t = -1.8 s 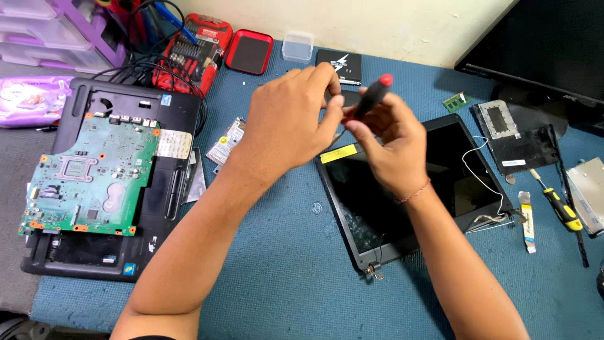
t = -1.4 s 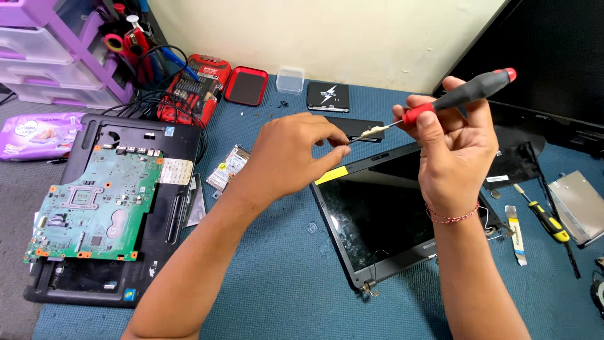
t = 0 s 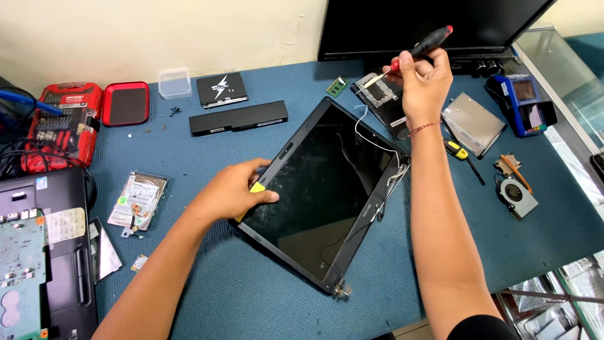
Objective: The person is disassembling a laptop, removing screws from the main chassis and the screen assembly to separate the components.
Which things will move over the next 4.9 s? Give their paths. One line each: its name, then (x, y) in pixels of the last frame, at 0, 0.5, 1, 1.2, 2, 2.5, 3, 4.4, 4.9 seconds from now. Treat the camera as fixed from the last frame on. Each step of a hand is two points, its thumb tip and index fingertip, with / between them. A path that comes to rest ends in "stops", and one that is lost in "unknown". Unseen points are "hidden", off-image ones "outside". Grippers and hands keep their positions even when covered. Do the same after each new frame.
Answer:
red and black screwdriver: (410, 57) (321, 85) (312, 88) (311, 89) (299, 90) (301, 81) (305, 89) (298, 84) (299, 87)
laptop screen assembly with yellow sticker: (321, 194) (321, 221) stops
left hand: (277, 199)/(269, 168) (267, 236)/(256, 227) (274, 223)/(257, 211) (271, 180)/(261, 175) (298, 85)/(306, 81) (314, 71)/(297, 73) (306, 66)/(322, 61) (304, 79)/(303, 74) (297, 75)/(316, 65)
right hand: (401, 54)/(413, 55) (313, 90)/(324, 77) (303, 95)/(312, 80) (303, 96)/(308, 80) (303, 110)/(295, 104) (297, 108)/(302, 90) (299, 100)/(292, 93) (294, 103)/(296, 87) (297, 99)/(297, 96)

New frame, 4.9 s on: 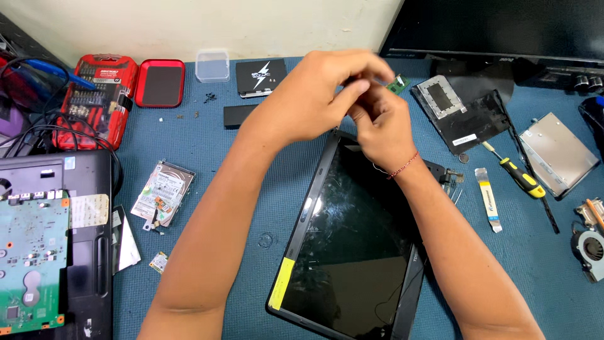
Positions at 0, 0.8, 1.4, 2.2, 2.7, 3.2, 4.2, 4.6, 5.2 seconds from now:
red and black screwdriver: (355, 93) (348, 96) (354, 85) (348, 93) (374, 76) (461, 39) (470, 57) (529, 86) (538, 245)
tiny screw: hidden hidden hidden hidden (343, 120) (368, 83) (388, 55) (433, 79) hidden
left hand: (358, 82)/(385, 73) (363, 84)/(371, 72) (355, 76)/(375, 49) (353, 71)/(361, 66) (358, 74)/(351, 58) (360, 91)/(361, 84) (383, 62)/(385, 51) (427, 81)/(422, 78) (311, 335)/(330, 238)
right hand: (347, 103)/(349, 100) (348, 109)/(342, 99) (350, 102)/(358, 73) (362, 97)/(360, 71) (364, 87)/(367, 77) (466, 37)/(461, 21) (456, 41)/(478, 56) (531, 113)/(564, 76) (544, 271)/(550, 254)

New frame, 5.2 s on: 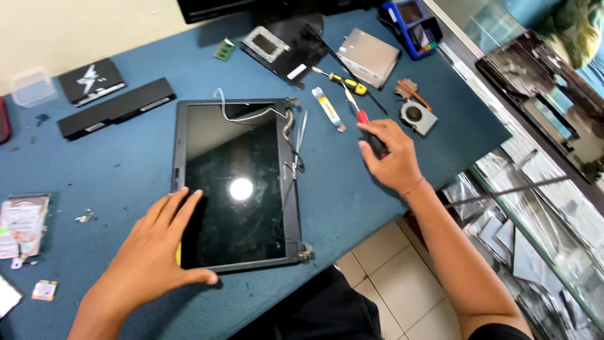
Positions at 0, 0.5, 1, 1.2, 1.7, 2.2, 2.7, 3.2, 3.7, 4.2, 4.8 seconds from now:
laptop screen assembly with yellow sticker: (236, 184) (236, 181) (234, 185) (234, 182) (228, 182) (148, 158) (146, 135) (135, 146) (128, 147) (151, 145) (130, 131)
flat white and yellow pry tool: (328, 109) (328, 109) (328, 109) (328, 109) (328, 109) (328, 109) (328, 109) (328, 109) (328, 109) (316, 77) (156, 88)
left hand: (217, 277)/(198, 191) (226, 278)/(199, 196) (174, 206)/(156, 179) (166, 213)/(146, 186) (199, 286)/(187, 205) (32, 219)/(38, 190) (33, 204)/(38, 182) (48, 206)/(15, 184) (34, 208)/(4, 181) (37, 213)/(34, 221) outside
right hand: (361, 140)/(357, 125) (361, 147)/(365, 136) (301, 123)/(297, 108) (277, 88)/(276, 88) (279, 95)/(274, 98) (262, 113)/(256, 103) (255, 135)/(247, 119) (268, 115)/(268, 107) (322, 86)/(332, 88) (300, 76)/(302, 72) (140, 76)/(112, 77)

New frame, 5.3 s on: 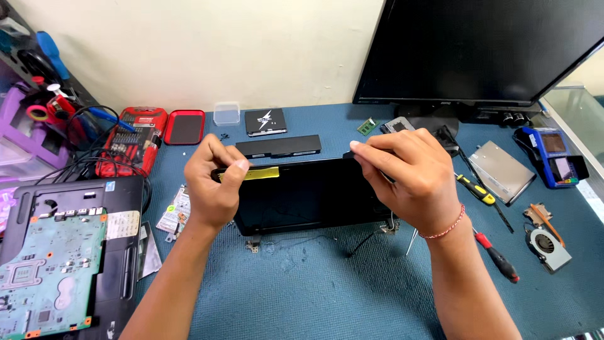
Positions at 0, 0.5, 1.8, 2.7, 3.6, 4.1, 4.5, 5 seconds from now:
laptop screen assembly with yellow sticker: (316, 194) (312, 197) (301, 205) (301, 207) (286, 208) (286, 205) (298, 201) (327, 185)
flat white and yellow pry tool: (368, 159) (364, 163) (329, 161) (332, 159) (310, 164) (306, 165) (313, 202) (330, 222)
left hand: (240, 157)/(232, 168) (241, 158)/(232, 170) (241, 161)/(231, 171) (243, 163)/(232, 171) (209, 162)/(234, 166) (258, 170)/(226, 163) (267, 173)/(228, 161) (264, 163)/(224, 154)
right hand: (362, 149)/(355, 150) (360, 153)/(350, 153) (311, 158)/(313, 155) (312, 158)/(315, 156) (293, 153)/(287, 152) (289, 150)/(282, 150) (297, 193)/(291, 191) (318, 214)/(313, 211)

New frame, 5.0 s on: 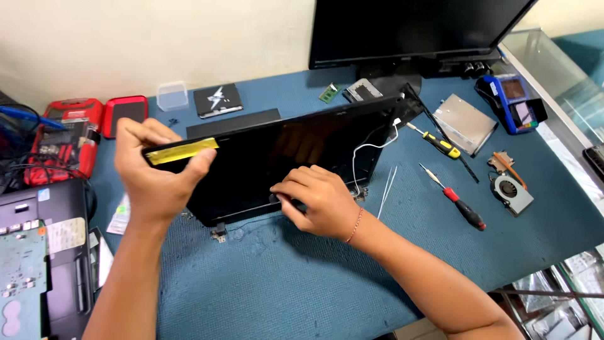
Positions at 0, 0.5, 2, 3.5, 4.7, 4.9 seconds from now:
laptop screen assembly with yellow sticker: (283, 161) (280, 161) (241, 183) (244, 183) (250, 182) (252, 185)
flat white and yellow pry tool: (292, 200) (298, 195) (264, 133) (274, 127) (263, 128) (265, 126)
left hand: (207, 146)/(157, 141) (185, 140)/(158, 144) (175, 141)/(165, 149) (168, 139)/(170, 146) stops
right hand: (278, 193)/(272, 190) (286, 186)/(279, 180) (242, 118)/(236, 120) (254, 112)/(249, 115) (232, 121)/(231, 122) (236, 130)/(236, 127)

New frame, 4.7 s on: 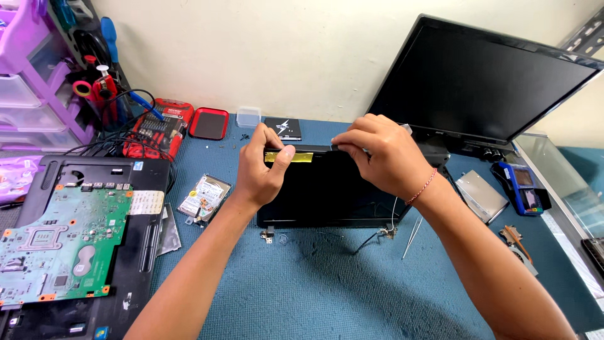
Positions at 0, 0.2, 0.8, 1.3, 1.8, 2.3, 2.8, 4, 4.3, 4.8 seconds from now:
laptop screen assembly with yellow sticker: (335, 189) (336, 191) (335, 193) (333, 190) (335, 191) (334, 191) (333, 191) (326, 190) (324, 190) (323, 195)
flat white and yellow pry tool: (361, 151) (363, 150) (359, 147) (364, 149) (364, 146) (360, 152) (352, 152) (339, 146) (334, 148) (313, 147)
left hand: (288, 147)/(277, 151) (287, 146)/(277, 153) (288, 144)/(277, 155) (285, 143)/(277, 153) (286, 144)/(275, 152) (284, 143)/(275, 152) (265, 145)/(277, 152) stops
right hand: (339, 141)/(338, 142) (340, 148)/(341, 147) (339, 150)/(338, 146) (345, 147)/(347, 147) (344, 149)/(345, 142) (337, 149)/(352, 148) (336, 151)/(352, 149) (326, 145)/(326, 140) (320, 147)/(318, 143) (297, 147)/(305, 146)

